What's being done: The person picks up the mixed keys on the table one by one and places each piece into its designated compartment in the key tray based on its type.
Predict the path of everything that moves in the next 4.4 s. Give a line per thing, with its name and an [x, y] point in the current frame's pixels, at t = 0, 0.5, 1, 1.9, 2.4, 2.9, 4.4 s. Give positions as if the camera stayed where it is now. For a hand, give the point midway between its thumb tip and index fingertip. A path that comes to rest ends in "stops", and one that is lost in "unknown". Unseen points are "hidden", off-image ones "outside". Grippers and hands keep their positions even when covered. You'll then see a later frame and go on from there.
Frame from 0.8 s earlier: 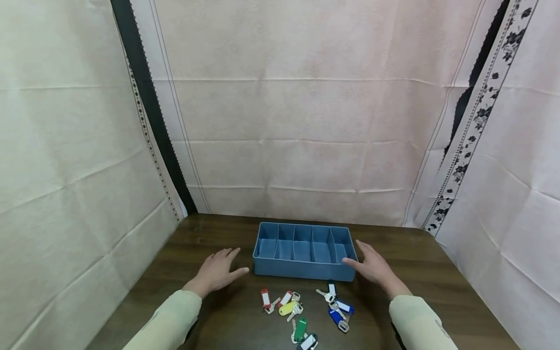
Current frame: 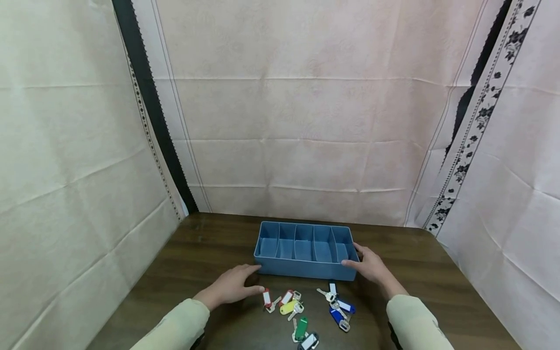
key with red tag: [269, 299] [269, 299] [269, 300] [268, 298] [264, 288] [269, 258] [270, 255]
left hand: [260, 278] [264, 293] [265, 304] [262, 302] [263, 278] [265, 252] [266, 226]

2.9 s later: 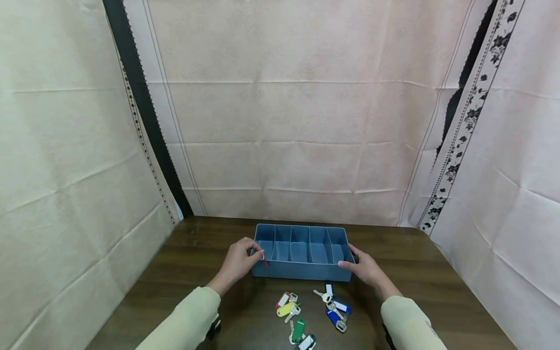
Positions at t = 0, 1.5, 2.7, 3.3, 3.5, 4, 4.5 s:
left hand: [261, 254] [261, 228] [262, 227] [267, 236] [269, 242] [275, 259] [281, 276]

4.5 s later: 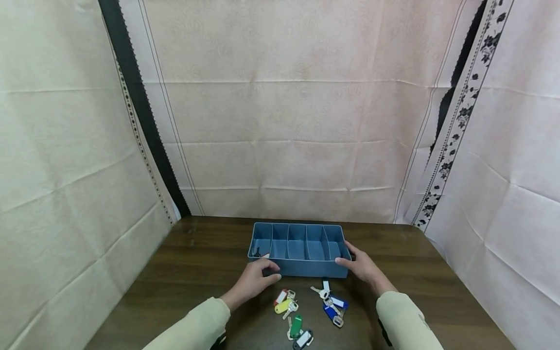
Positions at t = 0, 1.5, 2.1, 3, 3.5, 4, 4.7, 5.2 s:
key with red tag: [283, 296] [284, 296] [283, 297] [287, 282] [277, 256] [267, 235] [261, 230] [266, 246]
left hand: [278, 274] [286, 291] [286, 292] [288, 273] [276, 250] [265, 226] [260, 219] [259, 216]

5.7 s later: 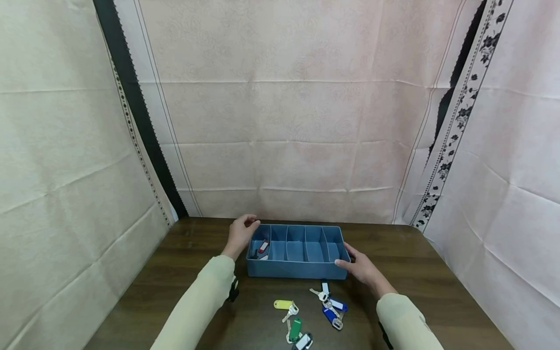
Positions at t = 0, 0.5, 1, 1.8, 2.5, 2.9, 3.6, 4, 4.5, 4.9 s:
key with yellow tag: [284, 306] [284, 306] [284, 306] [284, 306] [284, 306] [284, 306] [283, 309] [283, 308] [284, 298] [283, 292]
left hand: [257, 219] [265, 223] [273, 231] [286, 269] [288, 295] [290, 299] [291, 303] [287, 299] [285, 286] [285, 280]

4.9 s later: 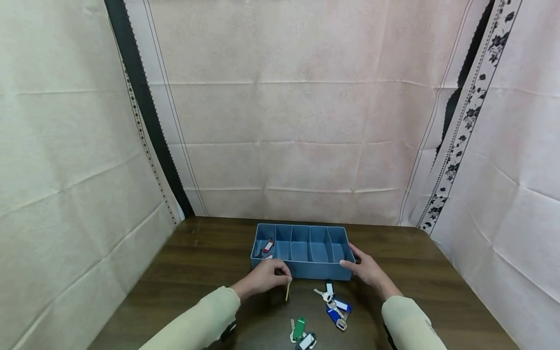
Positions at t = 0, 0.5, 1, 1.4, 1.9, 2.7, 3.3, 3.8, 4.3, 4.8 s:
key with yellow tag: [287, 291] [287, 282] [286, 270] [285, 261] [284, 249] [281, 229] [283, 251] stops
left hand: [289, 279] [287, 273] [286, 262] [285, 251] [284, 239] [280, 220] [283, 222] [283, 222] [286, 224] [291, 232]

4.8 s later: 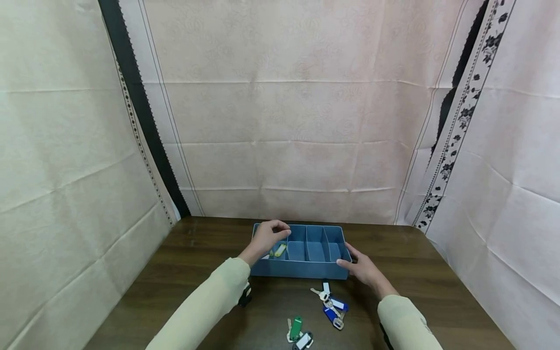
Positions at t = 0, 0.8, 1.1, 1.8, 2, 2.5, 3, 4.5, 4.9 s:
key with green tag: [295, 329] [295, 329] [295, 329] [295, 329] [295, 329] [298, 329] [300, 327] [296, 273] [296, 254]
left hand: [288, 231] [294, 262] [295, 275] [294, 319] [292, 329] [294, 336] [294, 335] [293, 271] [293, 248]

